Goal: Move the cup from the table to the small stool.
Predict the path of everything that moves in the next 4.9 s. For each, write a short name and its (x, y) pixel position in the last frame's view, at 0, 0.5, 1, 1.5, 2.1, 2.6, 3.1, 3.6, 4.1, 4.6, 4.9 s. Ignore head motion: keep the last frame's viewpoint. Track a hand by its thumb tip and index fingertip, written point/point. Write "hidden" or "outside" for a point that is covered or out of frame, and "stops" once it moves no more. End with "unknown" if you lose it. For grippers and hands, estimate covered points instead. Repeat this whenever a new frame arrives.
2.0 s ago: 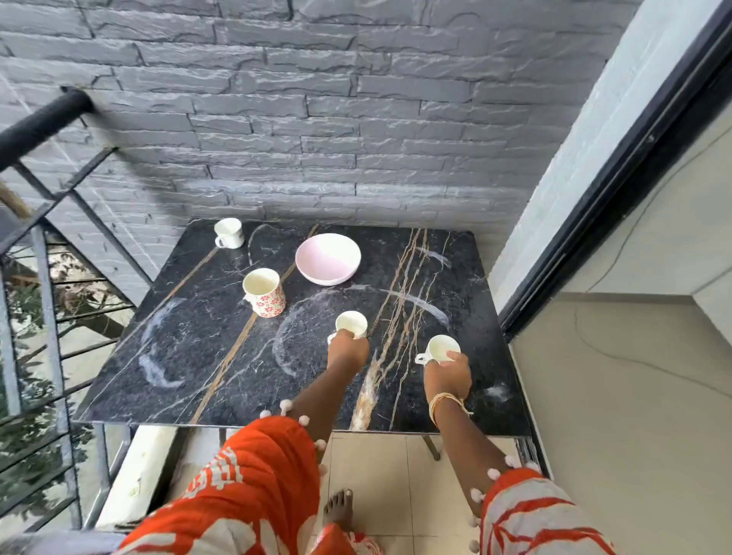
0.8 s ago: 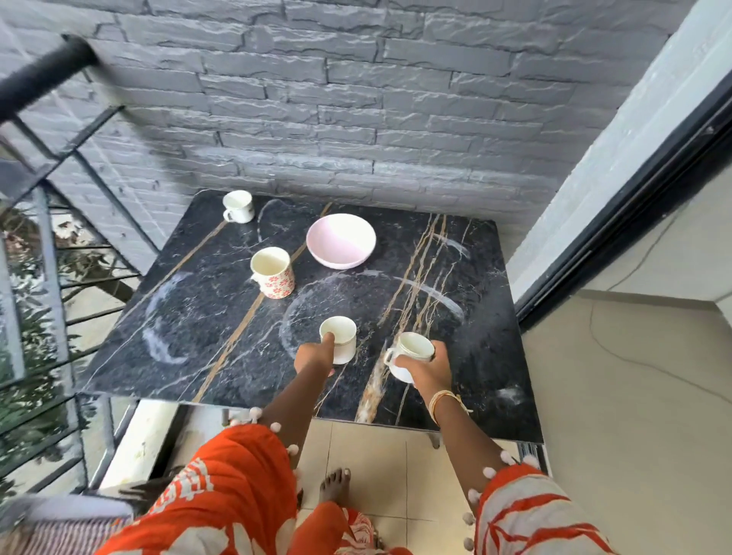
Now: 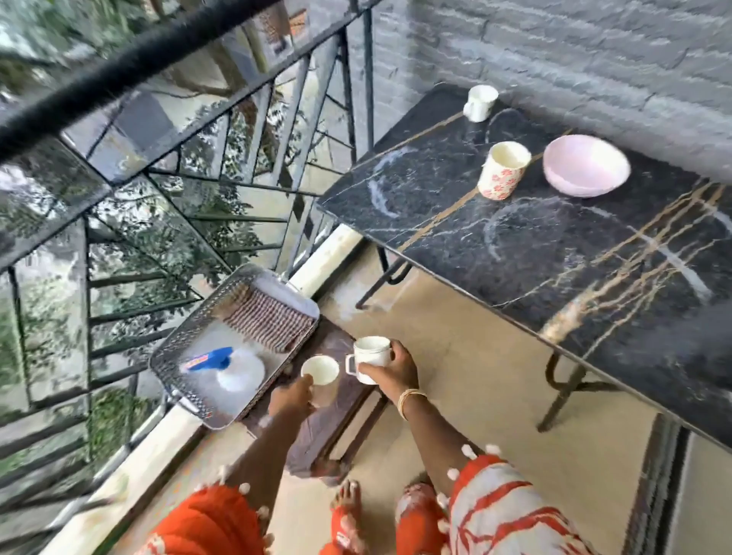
small white cup: (320, 375) (298, 384) (291, 382) stops
small white cup: (372, 357) (326, 346) (319, 342) stops
small white cup: (480, 103) (480, 103) (480, 103) (480, 103) (480, 103) (480, 103) (480, 103) (479, 100) (481, 108) (507, 116) (505, 131)
mug with red flowers: (503, 170) (503, 170) (503, 170) (503, 170) (503, 170) (501, 169) (510, 149) (510, 138) (515, 127) (586, 123) (593, 132)
left hand: (312, 379)/(311, 388) (289, 389)/(290, 397) (283, 384)/(285, 399) (358, 360)/(357, 368) (505, 238)/(505, 245) (478, 179)/(472, 192) (484, 144)/(489, 147) (470, 110)/(459, 114) (473, 120)/(477, 127) (494, 129)/(498, 135) (490, 143)/(491, 147)
right hand: (356, 370)/(376, 350) (313, 364)/(332, 334) (313, 369)/(333, 330) (388, 349)/(403, 310) (531, 247)/(542, 229) (493, 184)/(523, 166) (498, 154)/(518, 142) (495, 140)/(516, 133) (500, 134)/(524, 123) (564, 135)/(596, 118) (568, 145)/(601, 131)

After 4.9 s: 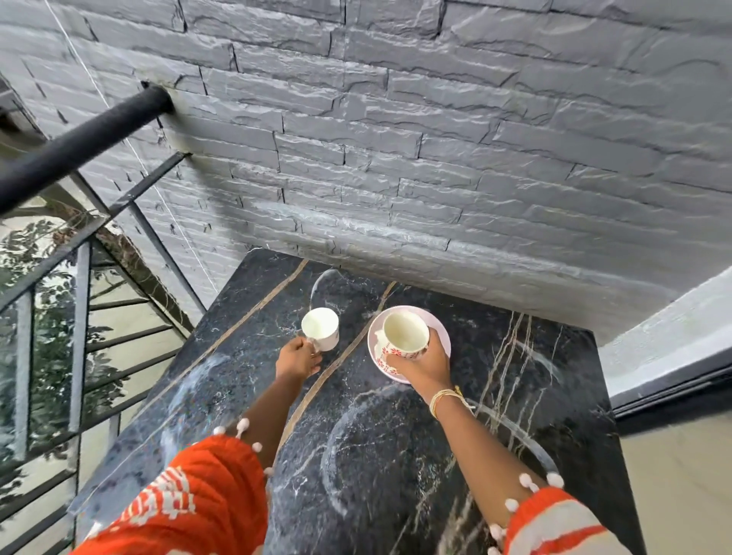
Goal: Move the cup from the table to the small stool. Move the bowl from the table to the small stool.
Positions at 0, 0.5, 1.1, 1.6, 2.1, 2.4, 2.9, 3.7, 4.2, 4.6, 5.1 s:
small white cup: (320, 328) (285, 462) outside outside outside outside outside outside stops
mug with red flowers: (403, 339) (385, 473) outside outside outside outside outside outside stops
pink bowl: (426, 333) (426, 333) (426, 333) (426, 333) (426, 333) (426, 333) (426, 333) (426, 333) (426, 333) (426, 333) (409, 345)
left hand: (308, 345)/(313, 343) (270, 487)/(282, 496) outside outside outside outside outside outside outside/(362, 547) (380, 416)/(381, 435) (379, 364)/(366, 349)
right hand: (382, 361)/(412, 329) (365, 512)/(388, 445) outside outside outside outside outside outside outside/(421, 512) (430, 415)/(436, 401) (437, 369)/(440, 358)

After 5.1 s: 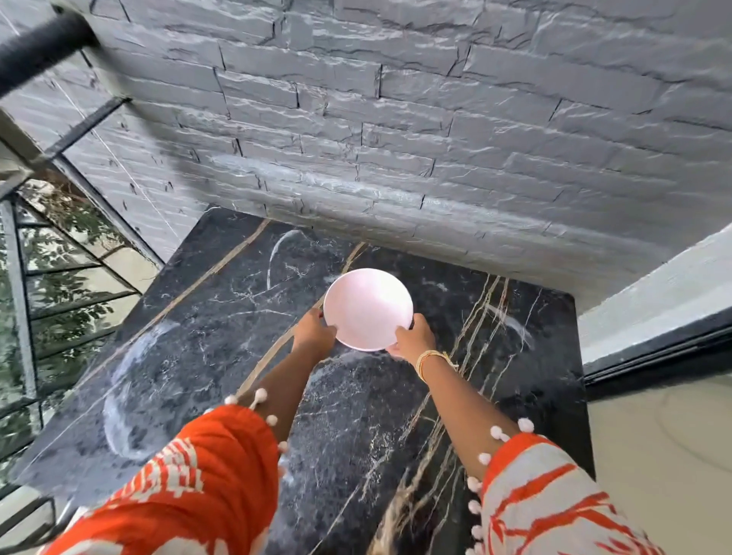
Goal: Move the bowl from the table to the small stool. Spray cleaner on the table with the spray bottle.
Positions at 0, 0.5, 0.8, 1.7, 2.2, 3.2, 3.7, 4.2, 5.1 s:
pink bowl: (368, 309) (356, 348) (327, 443) outside outside outside stops
left hand: (334, 329)/(323, 313) (313, 384)/(305, 347) (280, 491)/(277, 446) outside outside outside outside outside outside
right hand: (397, 334)/(402, 322) (394, 376)/(395, 351) (375, 472)/(375, 439) outside outside outside outside outside outside

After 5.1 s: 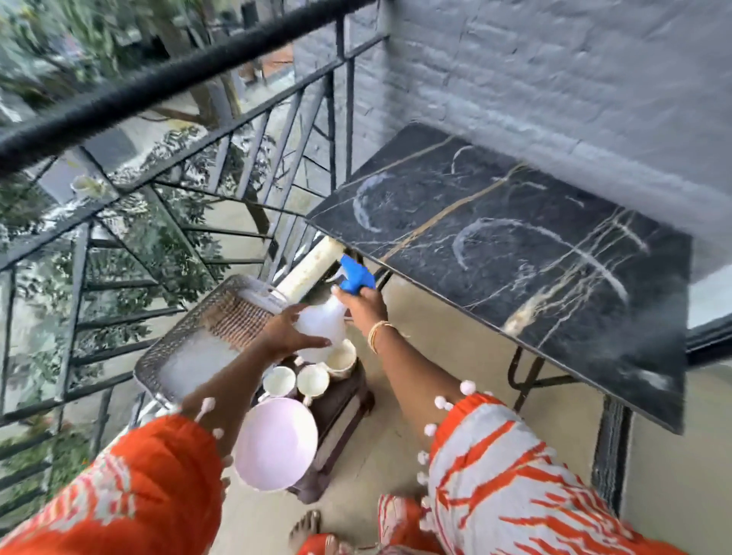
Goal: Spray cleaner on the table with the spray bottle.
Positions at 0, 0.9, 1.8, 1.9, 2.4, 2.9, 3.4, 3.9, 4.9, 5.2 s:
spray bottle with blue nozzle: (328, 319) (529, 264) (486, 185) (483, 178) (476, 176) (490, 188) (451, 171) (446, 188) (456, 228) (438, 227)
left hand: (339, 342)/(319, 315) (553, 266)/(522, 278) (448, 184)/(437, 167) (450, 191)/(436, 169) (452, 198)/(434, 169) (445, 199)/(432, 171) (427, 204)/(417, 175) (424, 209)/(413, 185) (418, 238)/(398, 210) (397, 234)/(365, 202)
right hand: (335, 288)/(342, 300) (533, 221)/(528, 224) (481, 136)/(476, 148) (471, 134)/(470, 145) (475, 135)/(474, 144) (496, 146)/(491, 157) (448, 129)/(447, 139) (441, 149)/(443, 157) (451, 183)/(456, 189) (429, 182)/(432, 190)

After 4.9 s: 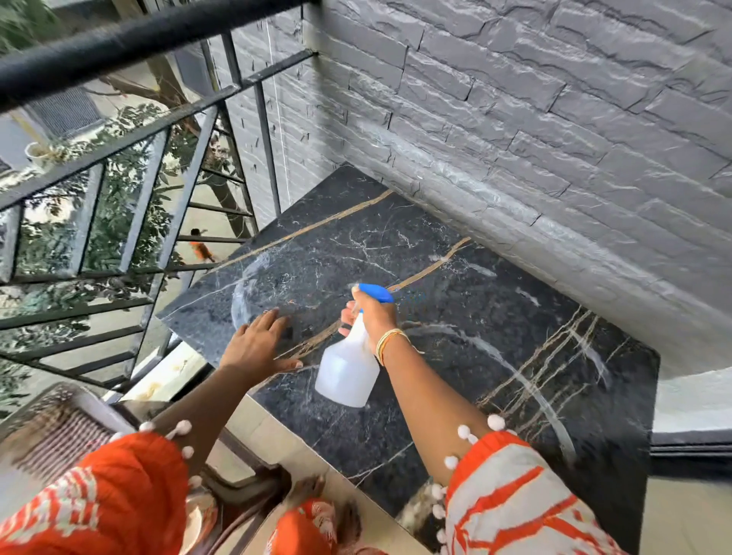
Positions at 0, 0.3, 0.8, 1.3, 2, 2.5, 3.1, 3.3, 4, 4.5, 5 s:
spray bottle with blue nozzle: (351, 358) (327, 353) (280, 339) (257, 354) (320, 385) (292, 425) (255, 437) (237, 425) (215, 412) (284, 444) (305, 455)
left hand: (302, 363)/(286, 313) (271, 358)/(238, 300) (247, 370)/(213, 305) (239, 370)/(212, 306) (249, 383)/(221, 320) (249, 395)/(217, 339) (202, 369)/(189, 352) (191, 348)/(192, 350) (163, 322)/(187, 349) (192, 330)/(205, 353) (244, 363)/(242, 374)
right hand: (352, 291)/(354, 306) (322, 286)/(321, 303) (283, 271)/(279, 289) (260, 285)/(257, 303) (343, 319)/(335, 335) (294, 344)/(293, 366) (247, 358)/(247, 371) (225, 346)/(225, 365) (213, 330)/(209, 356) (294, 358)/(286, 385) (328, 368)/(318, 396)

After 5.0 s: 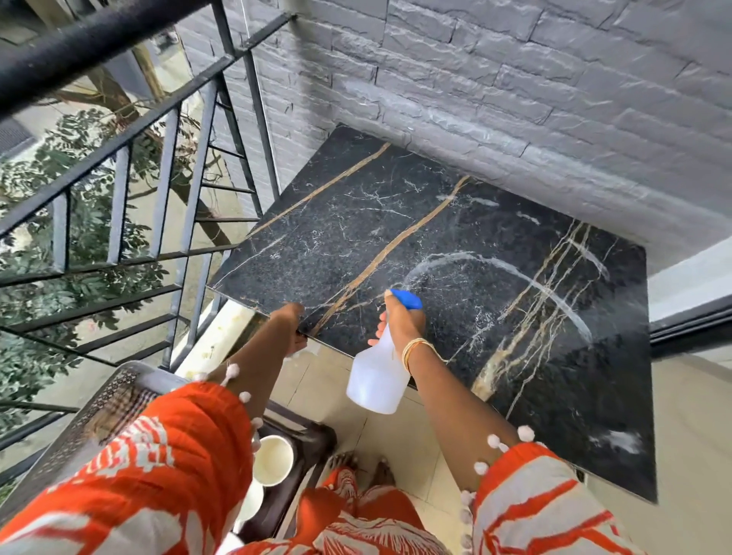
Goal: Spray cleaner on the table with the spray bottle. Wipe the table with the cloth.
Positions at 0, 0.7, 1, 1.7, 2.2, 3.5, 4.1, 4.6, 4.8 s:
spray bottle with blue nozzle: (381, 366) (378, 335) (382, 320) (393, 290) (381, 334) (85, 496) (103, 521) (106, 515) (106, 515)
left hand: (304, 307)/(302, 319) (316, 294)/(318, 302) (324, 285)/(325, 291) (335, 269)/(340, 269) (324, 308)/(326, 304) outside/(86, 539) outside (147, 524)/(152, 500) (152, 510)/(151, 488)
right hand: (384, 294)/(382, 317) (384, 264)/(378, 282) (384, 246)/(378, 266) (399, 219)/(391, 235) (380, 271)/(383, 267) (38, 506)/(61, 482) (92, 533)/(94, 495) (170, 475)/(176, 456) (166, 456)/(173, 453)

